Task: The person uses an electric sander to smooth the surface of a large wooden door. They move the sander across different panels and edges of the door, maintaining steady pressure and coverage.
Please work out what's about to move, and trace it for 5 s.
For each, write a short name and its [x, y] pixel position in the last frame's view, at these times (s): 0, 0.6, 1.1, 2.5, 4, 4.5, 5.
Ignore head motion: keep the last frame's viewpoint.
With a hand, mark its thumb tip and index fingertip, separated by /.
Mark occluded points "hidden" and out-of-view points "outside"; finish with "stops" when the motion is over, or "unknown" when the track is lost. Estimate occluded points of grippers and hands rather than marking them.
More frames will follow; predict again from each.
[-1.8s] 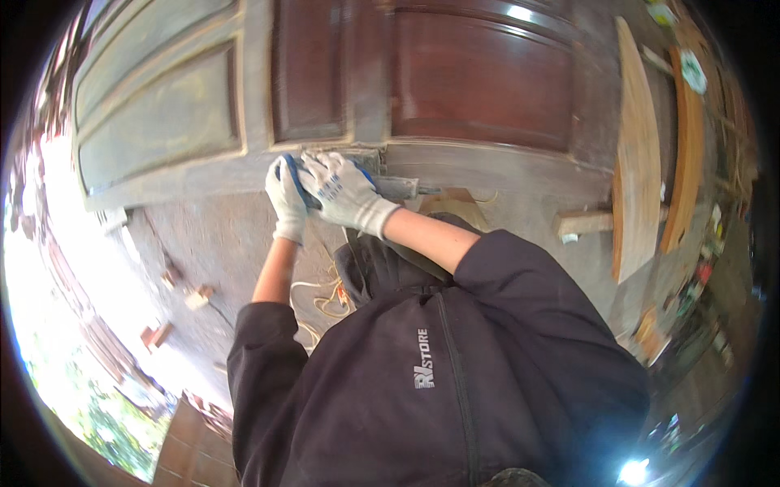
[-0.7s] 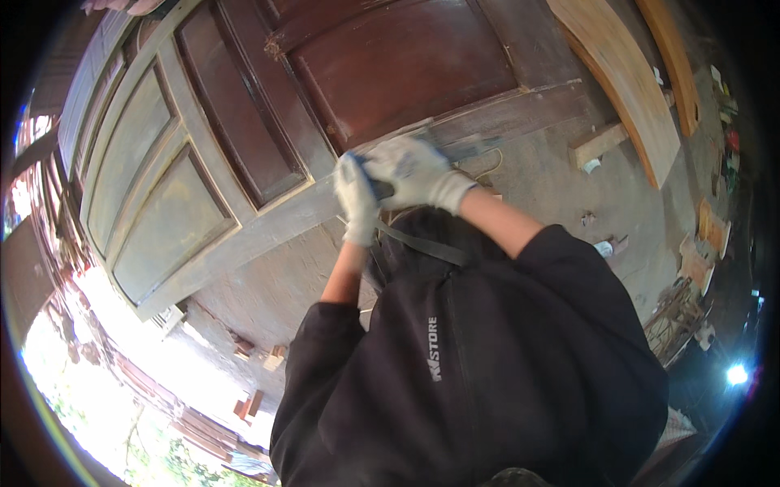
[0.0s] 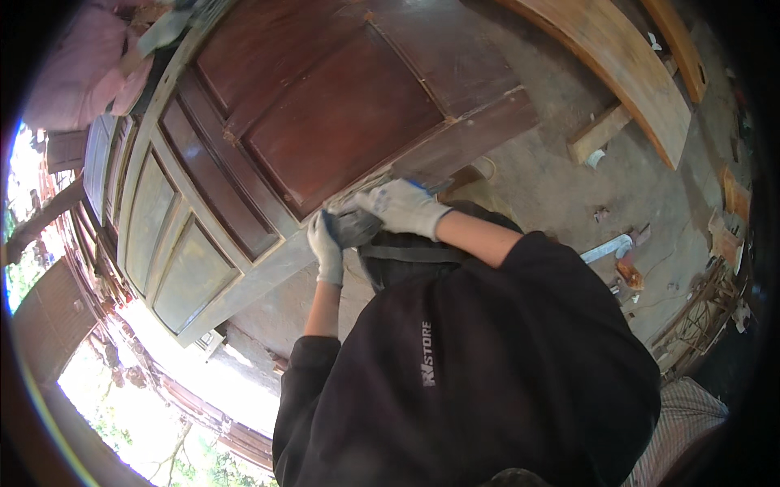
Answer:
blue-grey electric sander: [363, 217] [522, 89] [431, 181] [530, 124] [541, 125] [454, 160] [507, 112]
left hand: [319, 213]/[324, 208] [491, 59]/[480, 63] [429, 212]/[434, 172] [532, 144]/[542, 109] [539, 146]/[553, 115] [453, 193]/[464, 153] [520, 127]/[515, 95]
right hand: [377, 215]/[366, 203] [534, 103]/[533, 88] [438, 183]/[439, 186] [535, 122]/[534, 122] [544, 134]/[545, 132] [466, 167]/[466, 171] [519, 110]/[521, 105]

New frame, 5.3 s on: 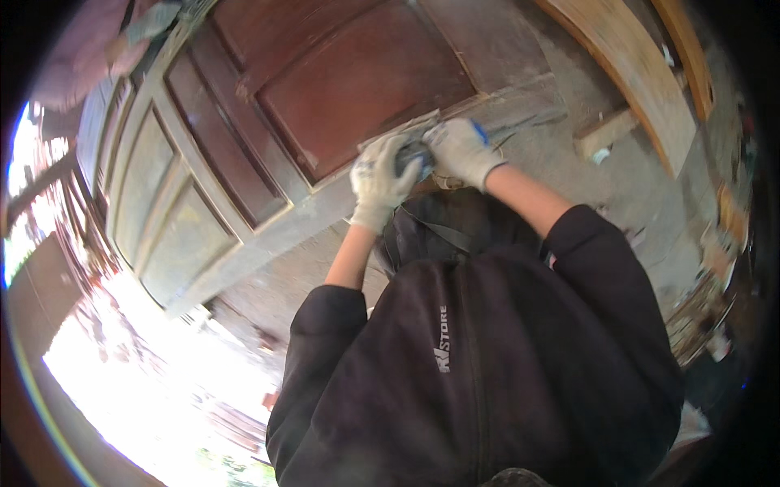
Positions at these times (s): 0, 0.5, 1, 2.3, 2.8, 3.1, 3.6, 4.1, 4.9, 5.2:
blue-grey electric sander: [414, 149] [353, 201] [512, 120] [530, 108] [331, 184] [304, 202] [455, 111] [313, 169] [291, 185] [343, 150]
left hand: [417, 161]/[406, 138] [314, 201]/[311, 203] [477, 112]/[474, 121] [509, 95]/[503, 99] [290, 200]/[299, 193] [254, 224]/[260, 217] [406, 105]/[409, 104] [262, 182]/[271, 172] [247, 202]/[257, 195] [290, 164]/[299, 159]
right hand: [438, 150]/[436, 146] [383, 211]/[378, 190] [545, 127]/[532, 100] [554, 125]/[523, 87] [362, 182]/[330, 162] [312, 207]/[295, 195] [478, 126]/[454, 82] [333, 175]/[325, 161] [314, 185]/[291, 166] [373, 149]/[353, 124]

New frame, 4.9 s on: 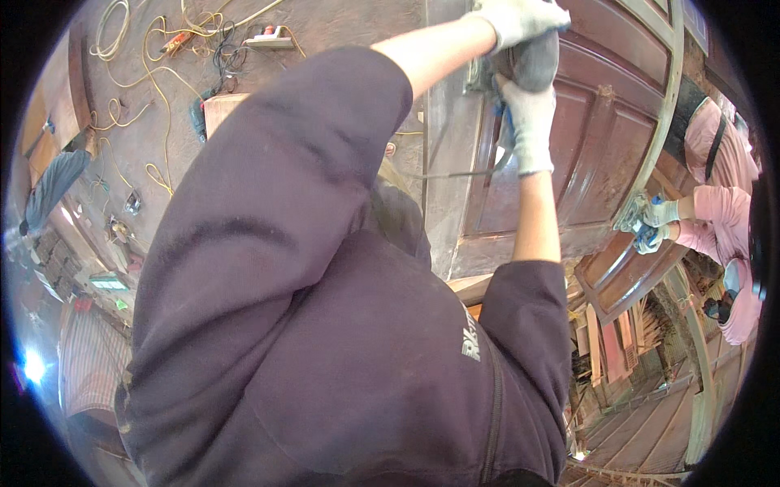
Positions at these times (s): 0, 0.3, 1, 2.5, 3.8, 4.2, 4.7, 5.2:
blue-grey electric sander: [518, 61] [506, 142] [487, 13] [461, 136] [459, 23] [460, 21] outside [503, 34]
left hand: [563, 23]/[547, 22] [552, 116]/[539, 109] outside [488, 95]/[476, 91] outside outside outside outside
right hand: [493, 79]/[525, 65] [480, 156]/[508, 148] [469, 30]/[499, 18] [446, 164]/[478, 140] [439, 38]/[470, 22] [444, 43]/[471, 32] [456, 17]/[483, 7] [471, 43]/[502, 41]

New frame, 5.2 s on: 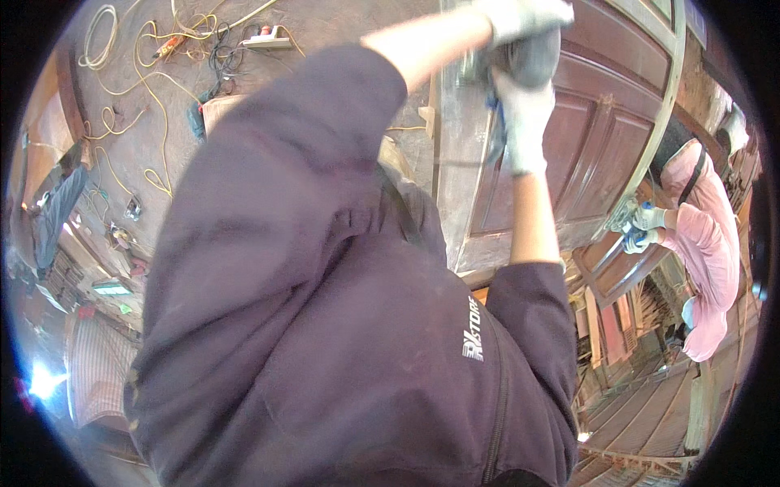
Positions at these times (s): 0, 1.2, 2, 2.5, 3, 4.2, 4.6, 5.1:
blue-grey electric sander: [518, 55] [508, 28] [468, 243] [497, 90] [496, 195] [502, 177] [496, 119] [476, 234]
left hand: [566, 15]/[553, 14] outside [495, 241]/[496, 235] [547, 36]/[533, 31] [535, 193]/[526, 175] [551, 154]/[535, 145] [547, 70]/[538, 60] [511, 229]/[503, 215]
right hand: [488, 65]/[516, 59] [494, 23]/[519, 9] [448, 249]/[476, 232] [489, 98]/[511, 73] [473, 205]/[496, 194] [487, 185]/[511, 174] [502, 131]/[530, 106] [458, 241]/[485, 228]

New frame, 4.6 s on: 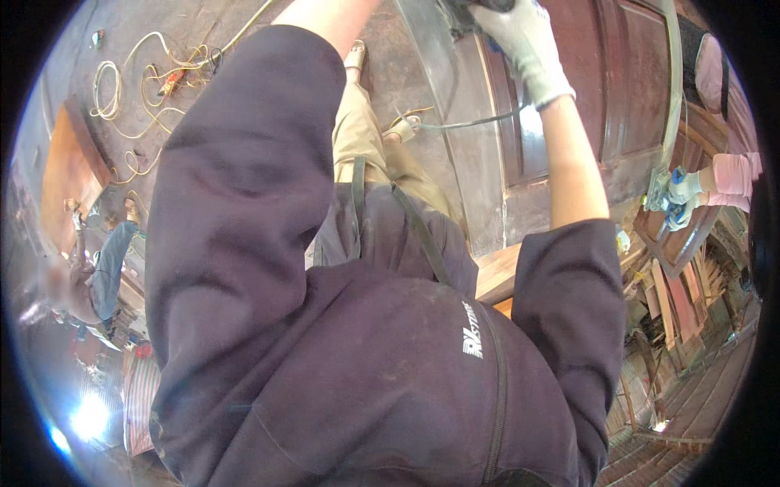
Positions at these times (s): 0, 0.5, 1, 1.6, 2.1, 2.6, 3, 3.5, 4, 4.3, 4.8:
blue-grey electric sander: [475, 10] [511, 175] outside outside [507, 92] outside [489, 162] outside outside outside outside
left hand: outside [550, 146]/[535, 135] outside outside [539, 34]/[525, 38] outside [523, 128]/[511, 119] outside unknown
right hand: [483, 13]/outside [492, 193]/[523, 173] [455, 1]/outside outside [501, 123]/[519, 102] [467, 4]/outside [474, 188]/[502, 163] outside outside outside outside

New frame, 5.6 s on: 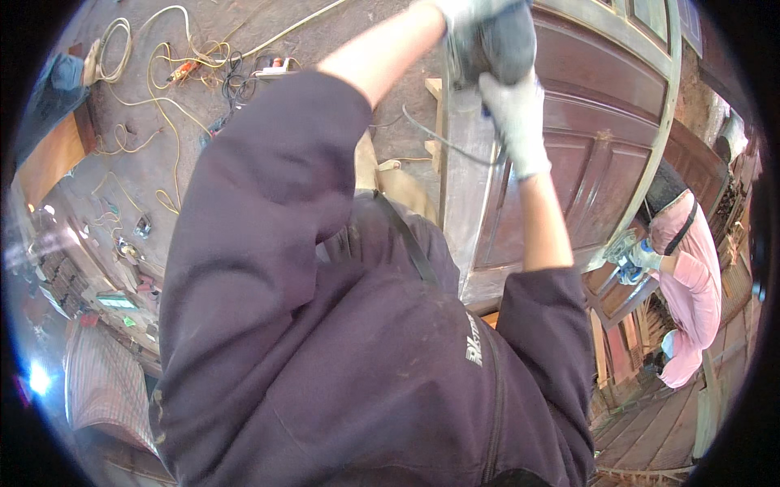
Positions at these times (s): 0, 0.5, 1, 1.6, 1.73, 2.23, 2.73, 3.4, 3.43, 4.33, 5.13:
blue-grey electric sander: [494, 46] [473, 42] [473, 148] [456, 306] [457, 292] [473, 143] [457, 250] [475, 178] [475, 176] [488, 295] [482, 309]
left hand: outside outside [507, 116]/[494, 101] [485, 309]/[480, 303] [488, 293]/[482, 286] [508, 96]/[498, 91] [481, 240]/[482, 226] [511, 145]/[504, 137] [510, 140]/[502, 133] [508, 301]/[508, 291] [476, 312]/[491, 316]
right hand: [486, 74]/[502, 58] [469, 70]/[490, 51] [461, 183]/[495, 165] [431, 308]/[453, 302] [432, 299]/[458, 291] [457, 184]/[485, 170] [431, 270]/[457, 256] [462, 213]/[479, 200] [462, 211]/[478, 198] [471, 298]/[474, 296] [474, 307]/[476, 305]

